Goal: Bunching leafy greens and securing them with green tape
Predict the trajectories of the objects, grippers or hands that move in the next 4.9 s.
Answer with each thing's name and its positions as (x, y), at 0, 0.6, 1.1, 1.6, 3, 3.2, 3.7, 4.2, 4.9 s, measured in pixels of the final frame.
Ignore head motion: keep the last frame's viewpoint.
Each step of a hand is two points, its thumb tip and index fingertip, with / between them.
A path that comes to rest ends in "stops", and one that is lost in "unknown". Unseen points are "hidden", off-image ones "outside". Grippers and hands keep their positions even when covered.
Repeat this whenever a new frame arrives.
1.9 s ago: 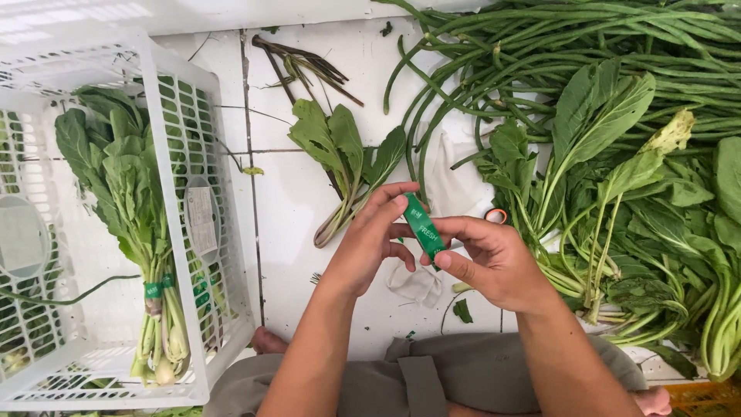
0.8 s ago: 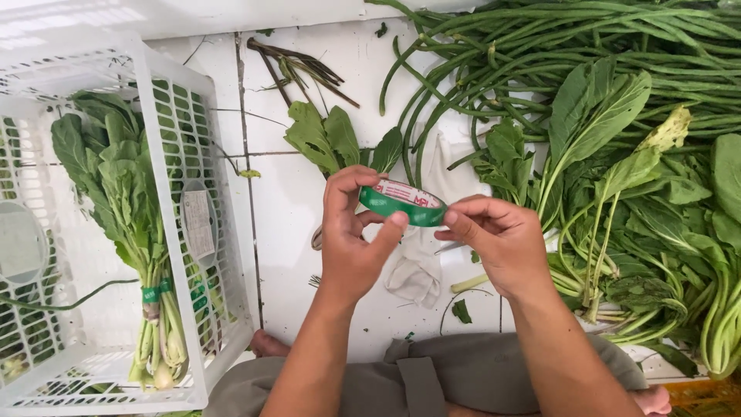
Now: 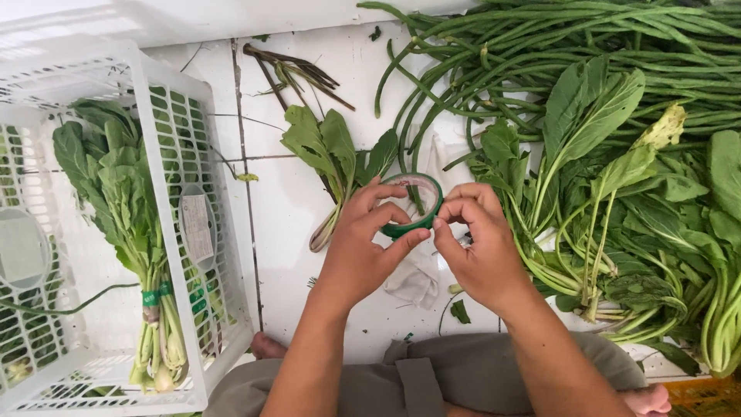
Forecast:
roll of green tape: (410, 205) (396, 220) (395, 239) (396, 242) (392, 237) (387, 233) (381, 227) (387, 235) (389, 227)
black and orange scissors: (453, 242) (453, 242) (453, 242) (453, 242) (471, 234) (474, 234) (488, 228) (449, 229) (436, 229)
short strip of green tape: hidden (446, 216) (458, 232) (430, 244) (406, 216) (400, 211) (388, 201) (396, 206) (408, 211)
left hand: (430, 234)/(408, 230) (402, 248)/(383, 245) (376, 260)/(364, 261) (422, 270)/(420, 216) (401, 215)/(401, 220) (392, 210)/(393, 212) (382, 206)/(382, 204) (392, 208)/(389, 208) (400, 207)/(401, 214)
right hand: (437, 222)/(440, 224) (465, 217)/(467, 223) (488, 224)/(490, 228) (458, 239)/(457, 249) (490, 230)/(483, 221) (495, 235)/(482, 219) (507, 240)/(488, 214) (477, 255)/(464, 218) (456, 252)/(445, 223)

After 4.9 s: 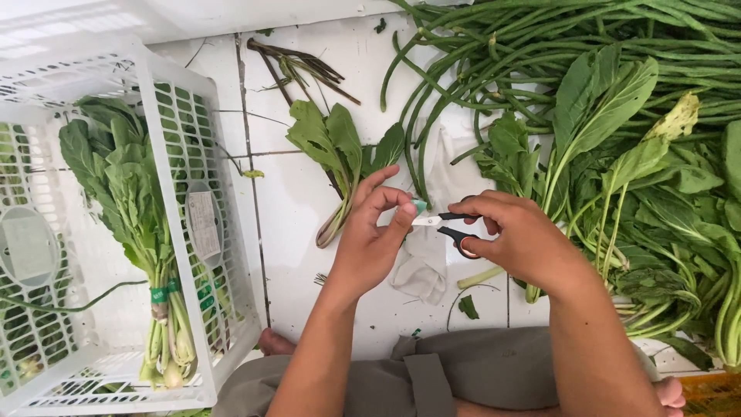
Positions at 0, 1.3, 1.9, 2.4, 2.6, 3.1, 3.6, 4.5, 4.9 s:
roll of green tape: (399, 222) (404, 235) (419, 236) (432, 248) stops
black and orange scissors: (446, 225) (482, 223) stops
small bunch of leafy greens with purplish stems: (345, 167) (345, 167) (345, 167) (354, 171) (356, 172) (334, 161) (392, 191) (392, 212) (390, 209)
short strip of green tape: (418, 206) (415, 203) (472, 220) (498, 187) (507, 184) (488, 175) (461, 179) (451, 201) (461, 208)
left hand: (410, 202)/(411, 209) (399, 198)/(423, 209) (470, 237)/(461, 222) (370, 214)/(338, 190) (364, 218)/(338, 194) (346, 179)/(348, 168) (407, 201)/(411, 204) (441, 245)/(419, 226) (442, 243)/(419, 223)
right hand: (466, 247)/(455, 219) (478, 212)/(475, 198) (482, 210)/(477, 214) (515, 185)/(512, 187) (519, 183)/(517, 184) (498, 184)/(495, 180) (474, 186)/(467, 184) (480, 199)/(456, 199) (498, 198)/(459, 201)

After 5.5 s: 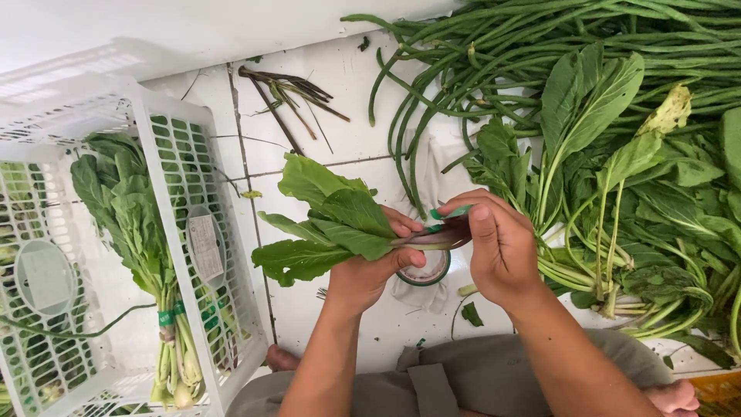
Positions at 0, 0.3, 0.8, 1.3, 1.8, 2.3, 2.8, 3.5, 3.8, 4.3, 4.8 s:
small bunch of leafy greens with purplish stems: (357, 229) (356, 228) (356, 229) (353, 235) (349, 221) (343, 215) (343, 227) (342, 236) (338, 241) (345, 237) (340, 244)
short strip of green tape: (447, 213) (442, 219) (442, 221) (435, 225) (433, 223) (428, 218) (427, 219) (426, 226) (420, 225) (428, 229) (421, 225)
left hand: (431, 257)/(407, 236) (432, 255)/(410, 234) (432, 255)/(410, 234) (435, 251)/(417, 231) (430, 245)/(406, 228) (417, 228)/(405, 218) (416, 230)/(404, 207) (417, 240)/(406, 233) (404, 224)/(397, 225) (424, 255)/(408, 236) (421, 239)/(401, 230)
right hand: (485, 205)/(438, 215) (479, 209)/(433, 219) (478, 211)/(434, 220) (467, 220)/(430, 220) (458, 224)/(432, 214) (450, 222)/(438, 217) (449, 222)/(436, 218) (453, 226)/(440, 226) (442, 227)/(428, 227) (454, 222)/(441, 229) (446, 226)/(431, 229)

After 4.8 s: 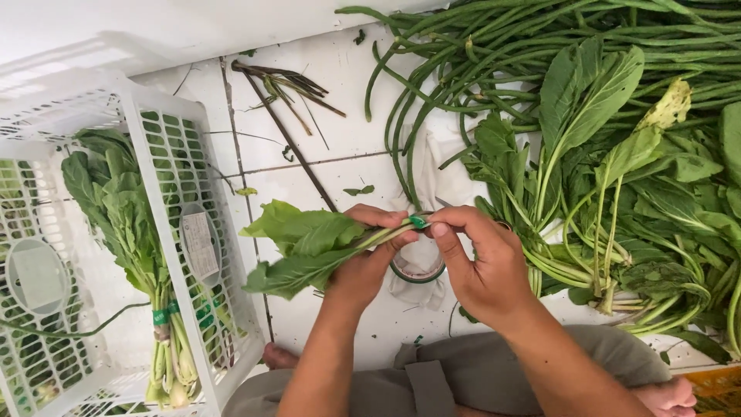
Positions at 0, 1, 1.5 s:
small bunch of leafy greens with purplish stems: (333, 242) (332, 252) (331, 273)
left hand: (416, 236)/(396, 227) (414, 248)/(389, 231) (411, 247)/(375, 231)
right hand: (441, 223)/(427, 225) (438, 227)/(421, 231) (422, 237)/(411, 230)

